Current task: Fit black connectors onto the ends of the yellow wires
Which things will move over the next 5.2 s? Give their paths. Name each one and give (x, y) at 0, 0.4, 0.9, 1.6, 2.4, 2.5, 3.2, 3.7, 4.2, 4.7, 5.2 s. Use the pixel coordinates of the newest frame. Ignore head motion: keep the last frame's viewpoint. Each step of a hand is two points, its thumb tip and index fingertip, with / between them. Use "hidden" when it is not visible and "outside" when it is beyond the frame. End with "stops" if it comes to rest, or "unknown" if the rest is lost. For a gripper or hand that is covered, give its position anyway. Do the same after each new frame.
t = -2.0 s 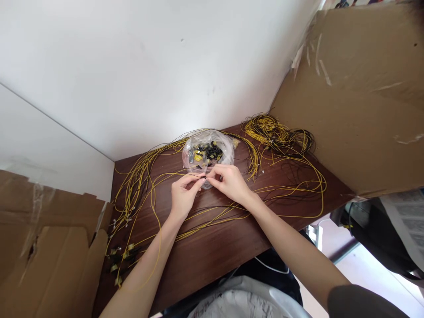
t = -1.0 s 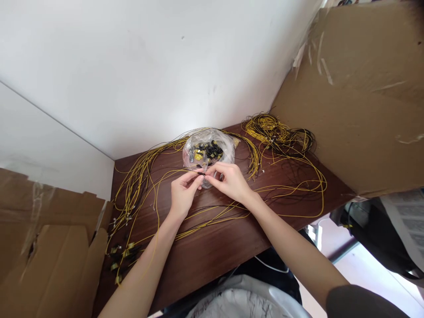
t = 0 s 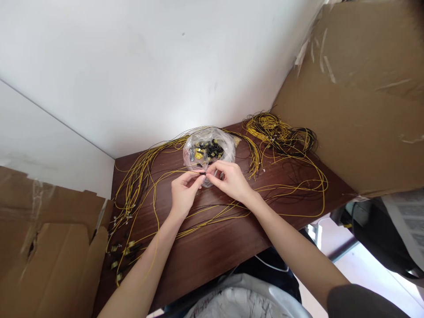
yellow and black wire pair: (156, 216) (157, 217) (158, 218) (158, 219) (158, 219) (160, 219) (155, 219) (157, 217) (158, 215) (165, 214) (165, 213)
left hand: (206, 177)/(205, 172) (206, 177)/(206, 172) (206, 177)/(205, 172) (206, 178)/(205, 172) (206, 177)/(205, 171) (204, 176)/(206, 170) (197, 171)/(196, 170) (201, 173)/(201, 173) (209, 178)/(208, 172) stops
right hand: (209, 176)/(208, 177) (210, 175)/(210, 177) (210, 174)/(210, 176) (210, 174)/(209, 176) (209, 177)/(205, 172) (207, 177)/(203, 170) (209, 174)/(208, 172) (208, 175)/(207, 174) (205, 177)/(207, 178) (206, 173)/(209, 175) (221, 156)/(223, 159)

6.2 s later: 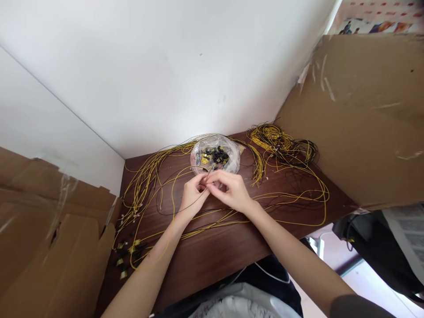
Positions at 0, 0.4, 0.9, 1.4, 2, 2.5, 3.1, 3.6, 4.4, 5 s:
yellow and black wire pair: (174, 210) (175, 206) (184, 194) (162, 188) (158, 188) (158, 188) (181, 171) (285, 156) (273, 178) (273, 177)
small black connector: (205, 184) (209, 183) (213, 183) (213, 182) (212, 183) (214, 184) (215, 184) (213, 185) (211, 181) (208, 179)
left hand: (213, 186)/(213, 177) (211, 190)/(216, 185) (215, 186)/(217, 184) (214, 185)/(217, 180) (213, 185)/(208, 169) (216, 186)/(207, 169) (216, 187)/(217, 182) (214, 187)/(217, 186) (213, 183)/(217, 179) (210, 179)/(206, 174)
right hand: (211, 185)/(208, 185) (206, 195)/(201, 196) (260, 102)/(258, 106) outside (225, 166)/(225, 168) (211, 180)/(211, 181) (238, 150)/(235, 161) unknown

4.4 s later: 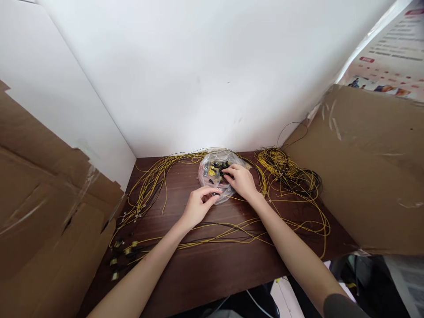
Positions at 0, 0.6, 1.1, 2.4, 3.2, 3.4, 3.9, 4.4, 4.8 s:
small black connector: (217, 193) (215, 191) (215, 189) (212, 189) (210, 187) (211, 185) (207, 186) stops
small yellow cap: hidden (223, 175) (217, 183) (214, 187) (212, 185) (213, 184) (208, 185) stops
left hand: (219, 196)/(223, 193) (217, 192)/(213, 186) (217, 191)/(211, 185) (215, 191)/(211, 190) (215, 190)/(211, 185) (215, 188)/(213, 184) (212, 188)/(212, 183) (211, 187)/(212, 183) (209, 187)/(208, 181)
right hand: (226, 175)/(221, 173) (225, 176)/(224, 177) (218, 184)/(218, 183) (216, 188)/(216, 190) (215, 187)/(214, 188) (220, 182)/(216, 182) (226, 180)/(220, 177) (229, 171)/(226, 171) (217, 193)/(218, 191)

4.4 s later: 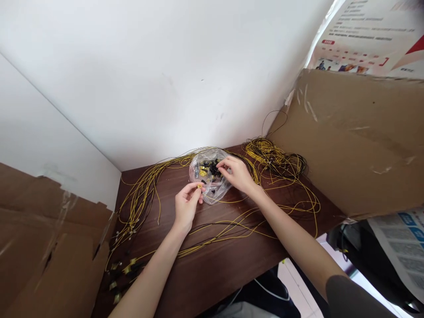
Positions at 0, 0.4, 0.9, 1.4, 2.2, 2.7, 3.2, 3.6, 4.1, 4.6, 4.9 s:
right hand: (219, 170)/(216, 170) (211, 193)/(212, 191) (211, 186)/(206, 187) (213, 185)/(211, 181) (210, 190)/(208, 185) (209, 190)/(206, 188) (209, 191)/(206, 190) (211, 191)/(207, 190) (211, 192)/(208, 186) stops

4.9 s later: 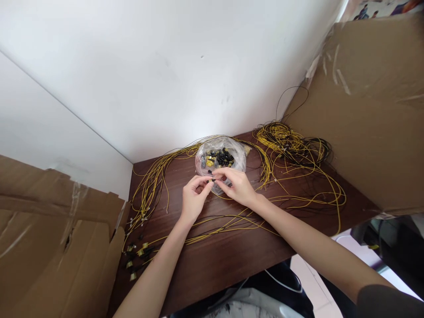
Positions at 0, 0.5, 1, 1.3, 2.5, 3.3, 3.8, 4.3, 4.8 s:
yellow and black wire pair: (288, 179) (287, 179) (288, 179) (287, 179) (288, 179) (240, 203) (234, 218) hidden hidden
small black connector: (211, 180) (211, 180) (211, 179) (211, 179) (207, 180) (137, 247) hidden hidden hidden
small yellow cap: hidden hidden hidden (212, 179) hidden (134, 247) hidden hidden hidden
bundle of yellow wires with connectors: (225, 226) (225, 226) (225, 226) (225, 226) (225, 226) (225, 226) (225, 226) (225, 229) (225, 237)
left hand: (214, 183)/(214, 179) (215, 184)/(214, 179) (214, 184)/(213, 178) (214, 183)/(211, 175) (211, 181)/(208, 172) (147, 245)/(145, 234) (157, 245)/(156, 235) (200, 243)/(204, 224) (206, 245)/(206, 240)
right hand: (218, 181)/(212, 175) (217, 181)/(212, 176) (217, 181)/(213, 180) (217, 181)/(211, 174) (211, 190)/(208, 185) (258, 200)/(254, 201) (249, 231)/(242, 211) (241, 225)/(242, 227) (237, 231)/(237, 234)

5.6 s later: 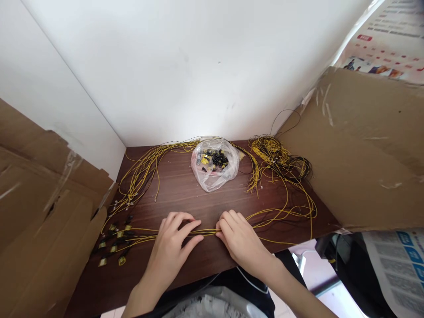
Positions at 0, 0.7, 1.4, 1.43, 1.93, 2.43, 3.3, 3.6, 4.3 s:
bundle of yellow wires with connectors: (211, 232) (212, 235) (213, 230) (213, 230) (226, 225) (233, 224) (235, 223) (236, 224) (232, 228)
left hand: (198, 236)/(201, 225) (202, 236)/(203, 236) (199, 234)/(198, 236) (200, 236)/(199, 236) (201, 233)/(196, 246) (200, 234)/(194, 247) (201, 233)/(196, 247) (201, 234)/(196, 247) (201, 234)/(203, 235)
right hand: (219, 231)/(220, 234) (219, 234)/(219, 236) (217, 236)/(215, 229) (217, 238)/(214, 226) (274, 213)/(272, 217) (341, 191)/(332, 190) (404, 175)/(406, 167) unknown

